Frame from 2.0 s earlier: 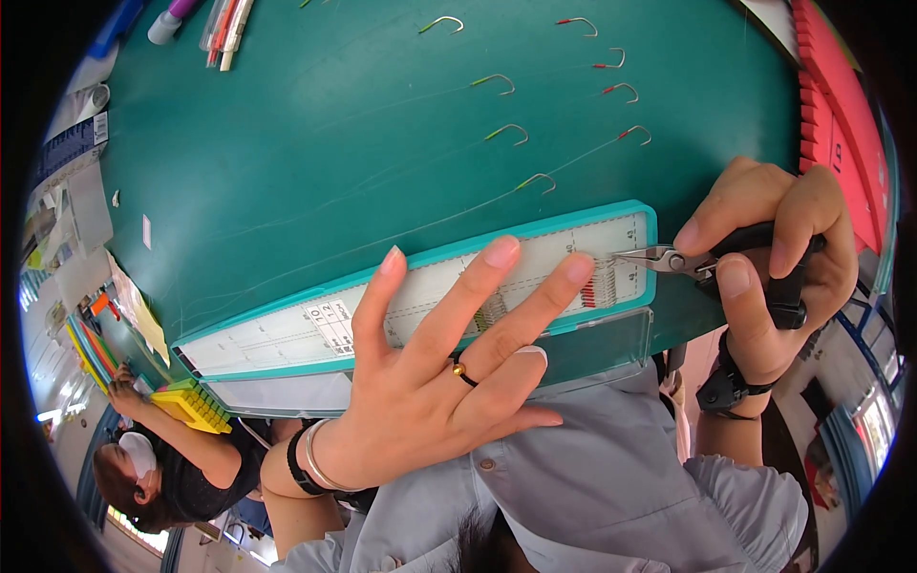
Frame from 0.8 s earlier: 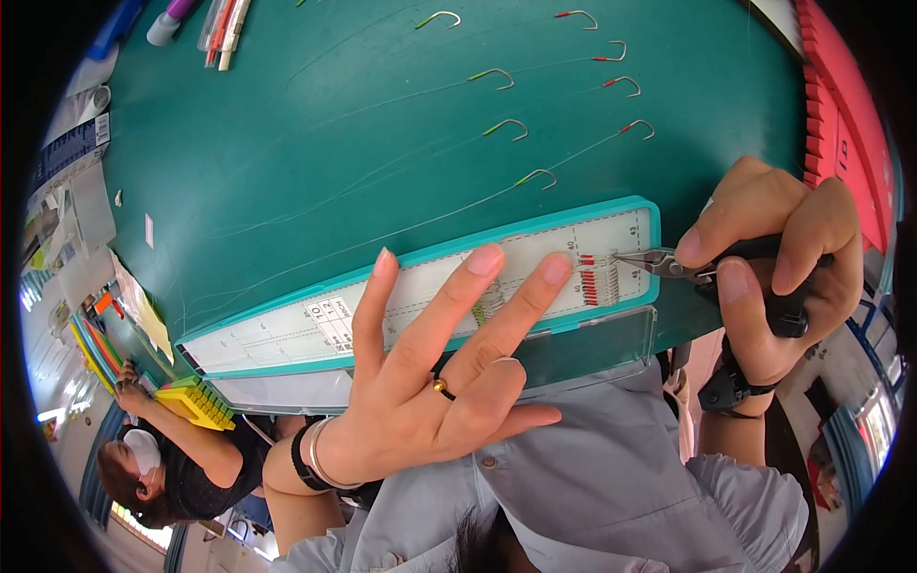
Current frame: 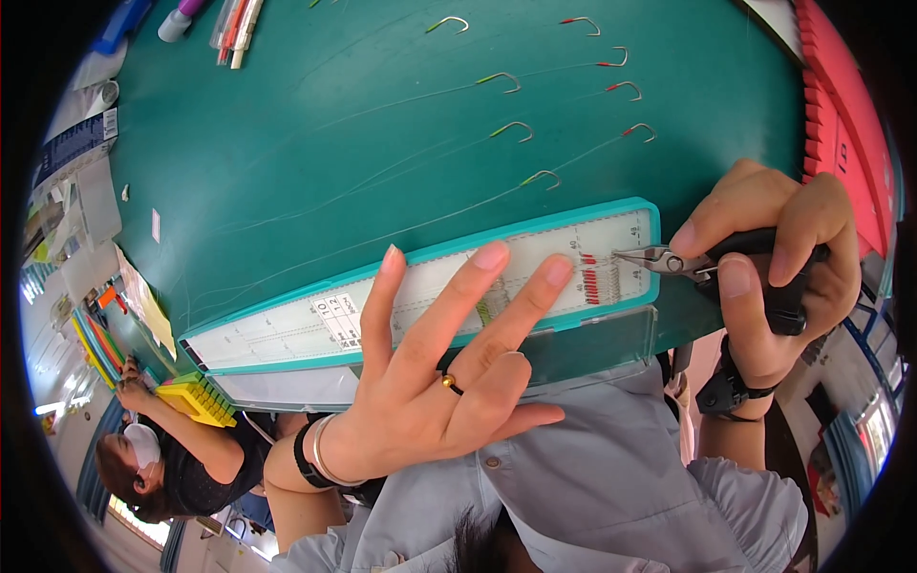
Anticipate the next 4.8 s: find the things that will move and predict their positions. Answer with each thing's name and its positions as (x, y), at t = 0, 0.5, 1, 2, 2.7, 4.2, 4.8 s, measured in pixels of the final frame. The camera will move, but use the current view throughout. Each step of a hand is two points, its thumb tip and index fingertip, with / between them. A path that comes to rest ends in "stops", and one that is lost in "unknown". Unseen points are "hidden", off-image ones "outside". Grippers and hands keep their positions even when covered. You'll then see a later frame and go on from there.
black-handled pliers: (702, 266) (740, 238) (757, 170) (764, 180) (769, 169) (791, 161) (791, 166)
left hand: (556, 414)/(496, 371) (444, 411)/(387, 375) (180, 345)/(170, 346) (179, 320)/(162, 318) (177, 353)/(168, 346) (192, 349)/(188, 347) (192, 350)/(187, 347)
right hand: (723, 257)/(782, 252) (757, 233)/(800, 219) (775, 172)/(794, 165) (784, 181)/(803, 171) (787, 174)/(805, 162) (816, 169)/(822, 156) (815, 171)/(820, 161)

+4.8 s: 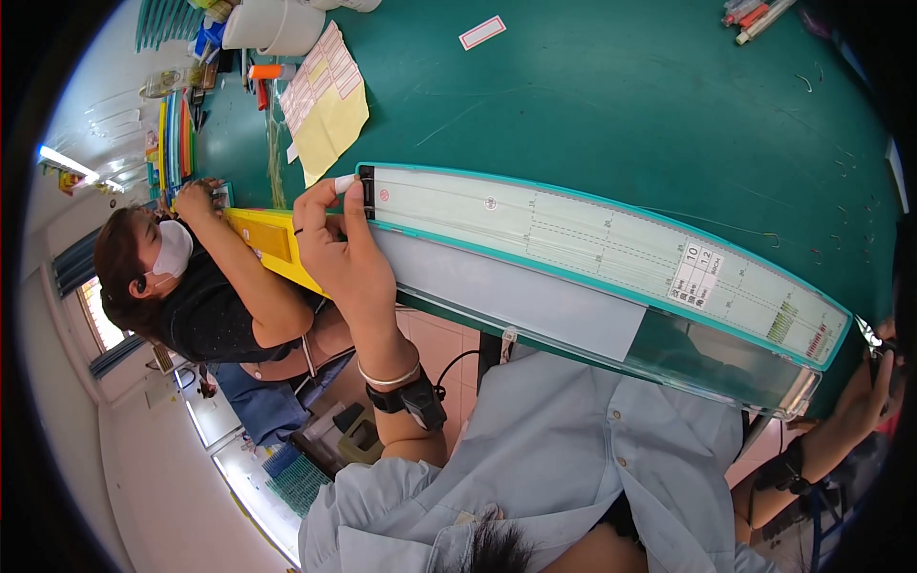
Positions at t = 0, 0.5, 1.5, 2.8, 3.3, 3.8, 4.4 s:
black-handled pliers: (877, 345) (877, 346) (872, 348) (845, 332) (832, 334) stops
green-wrapped fishing hook: hidden hidden (740, 227) (734, 303) (728, 311) (741, 320) (734, 319)
left hand: (352, 187)/(347, 182) (354, 187)/(348, 181) (389, 185)/(382, 173) (764, 286)/(812, 241) (684, 405)/(735, 354) (699, 407)/(696, 348) (699, 404)/(703, 348)
right hand: (887, 356)/(892, 351) (886, 356)/(891, 353) (881, 360)/(892, 355) (831, 385)/(867, 336) (826, 359)/(857, 347) (833, 352)/(857, 355) (827, 350)/(855, 355)

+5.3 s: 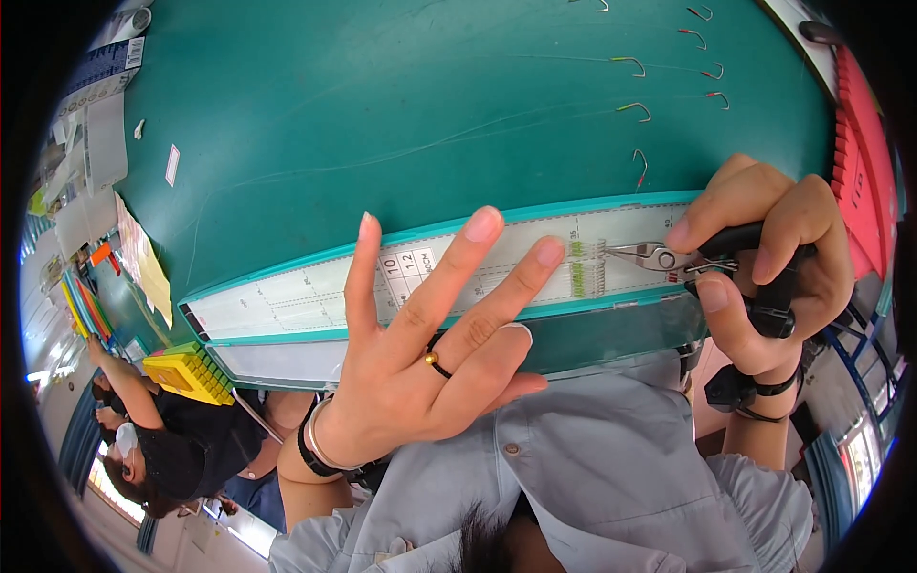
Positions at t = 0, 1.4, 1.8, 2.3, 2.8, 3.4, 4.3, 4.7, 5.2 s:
black-handled pliers: (691, 264) (808, 263) (791, 263) (789, 257) (780, 267) (774, 273) (775, 253) stops
red-wrapped fishing hook: (642, 166) (642, 166) (639, 167) (666, 222) (692, 240) (696, 250) (687, 229) (678, 234) (680, 238)
left hand: (544, 384)/(491, 339) (599, 203)/(618, 204) (581, 192)/(599, 166) (613, 210)/(604, 209) (650, 243)/(628, 241) (650, 250)/(623, 256) (611, 358)/(569, 346) (617, 385)/(569, 336) (621, 385)/(570, 339)
right hand: (702, 280)/(765, 262) (823, 275)/(843, 249) (802, 273)/(830, 247) (802, 269)/(826, 242) (778, 314)/(824, 247) (759, 412)/(815, 258) (772, 332)/(818, 244) (761, 320)/(814, 241) (776, 292)/(818, 255)

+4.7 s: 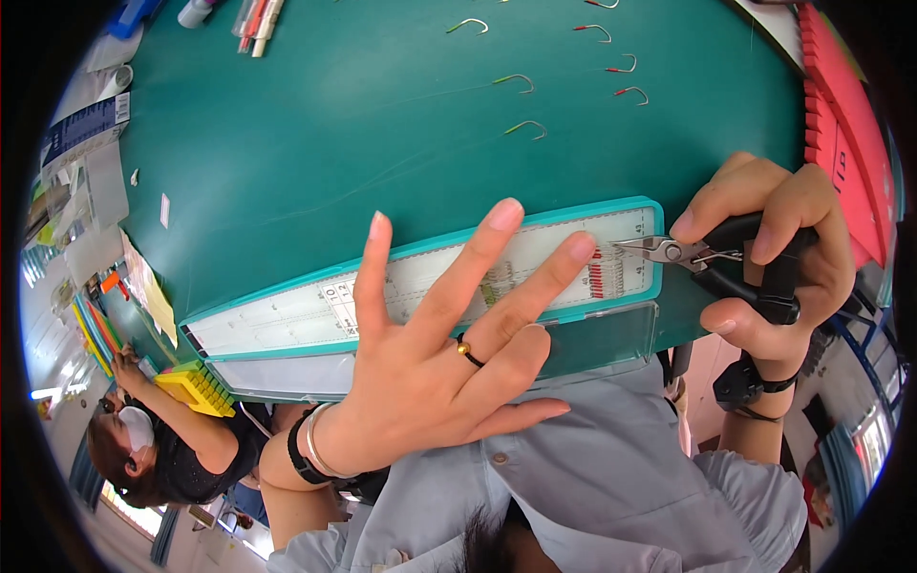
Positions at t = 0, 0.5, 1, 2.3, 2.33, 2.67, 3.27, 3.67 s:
black-handled pliers: (701, 255) (707, 259) (702, 255) (765, 187) (763, 184) (777, 170) (785, 164) (785, 171)
left hand: (562, 399)/(495, 354) (565, 400)/(496, 356) (558, 383)/(487, 365) (190, 359)/(181, 361) (191, 362)/(182, 365) (183, 353)/(174, 348) (185, 344)/(170, 340) (177, 347)/(163, 342)
right hand: (694, 336)/(766, 239) (713, 304)/(774, 254) (705, 292)/(770, 252) (766, 197)/(791, 180) (770, 195)/(792, 179) (788, 183)/(797, 160) (798, 174)/(806, 154) (799, 183)/(807, 156)

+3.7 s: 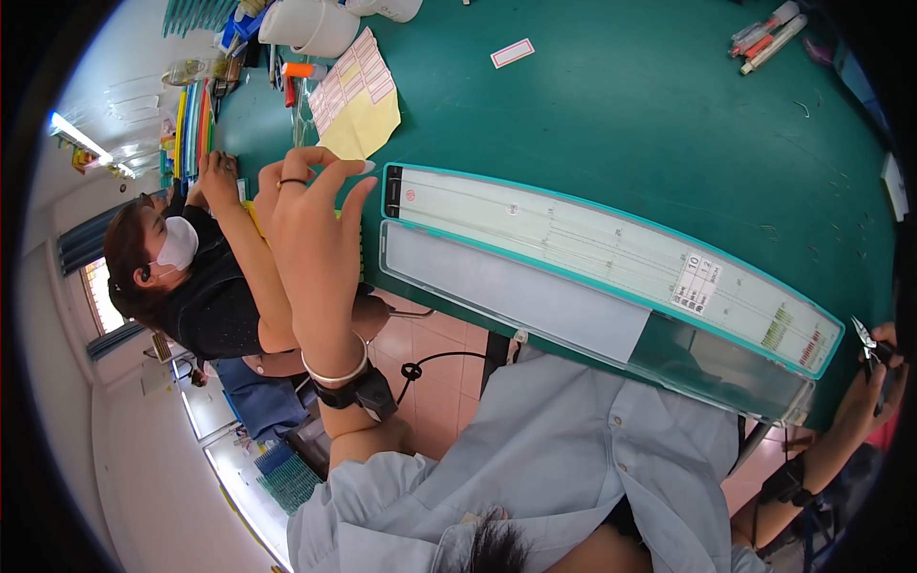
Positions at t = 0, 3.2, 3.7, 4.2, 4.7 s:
left hand: (363, 183)/(352, 165) (389, 185)/(380, 180) (385, 209)/(369, 192) (434, 227)/(385, 221) (431, 241)/(343, 230)

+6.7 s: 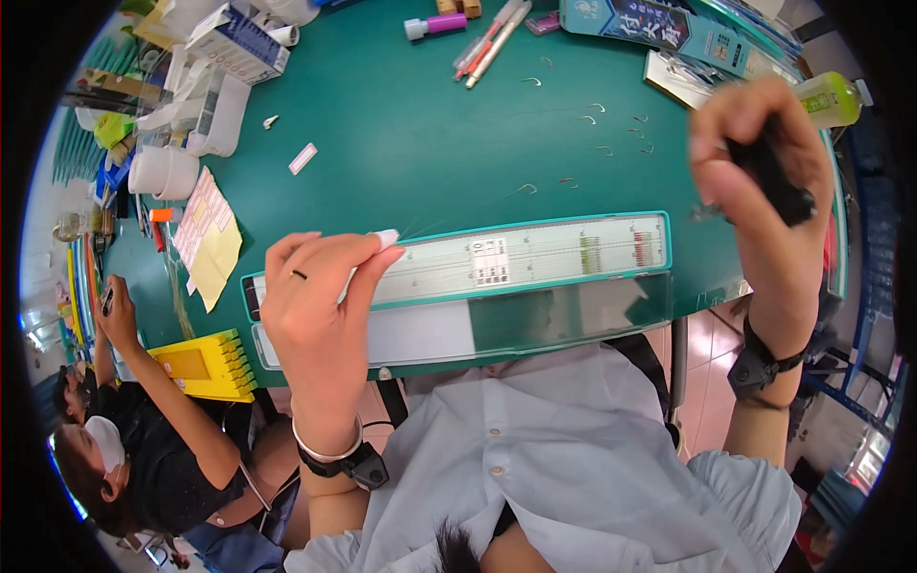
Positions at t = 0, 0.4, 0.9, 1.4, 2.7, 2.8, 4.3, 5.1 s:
black-handled pliers: (745, 179) (697, 211) (649, 213) (645, 217) (651, 237) (650, 238) (706, 214) (712, 220)
green-wrapped fishing hook: (524, 188) (552, 203) (582, 221) (584, 215) (594, 246) (593, 247) hidden hidden
red-wrapped fishing hook: (569, 180) (576, 180) (581, 187) (581, 187) (581, 187) (581, 187) (625, 204) (634, 217)
left hand: (384, 250)/(368, 245) (532, 213)/(528, 201) (552, 213)/(546, 204) (555, 209)/(542, 210) (572, 361)/(529, 316) (572, 361)/(528, 316) (607, 206)/(597, 151) (611, 218)/(613, 171)
right hand: (701, 179)/(722, 130) (704, 216)/(719, 177) (654, 252)/(682, 195) (644, 279)/(683, 208) (660, 244)/(687, 233) (660, 244)/(687, 233) (717, 205)/(740, 206) (722, 211)/(743, 209)

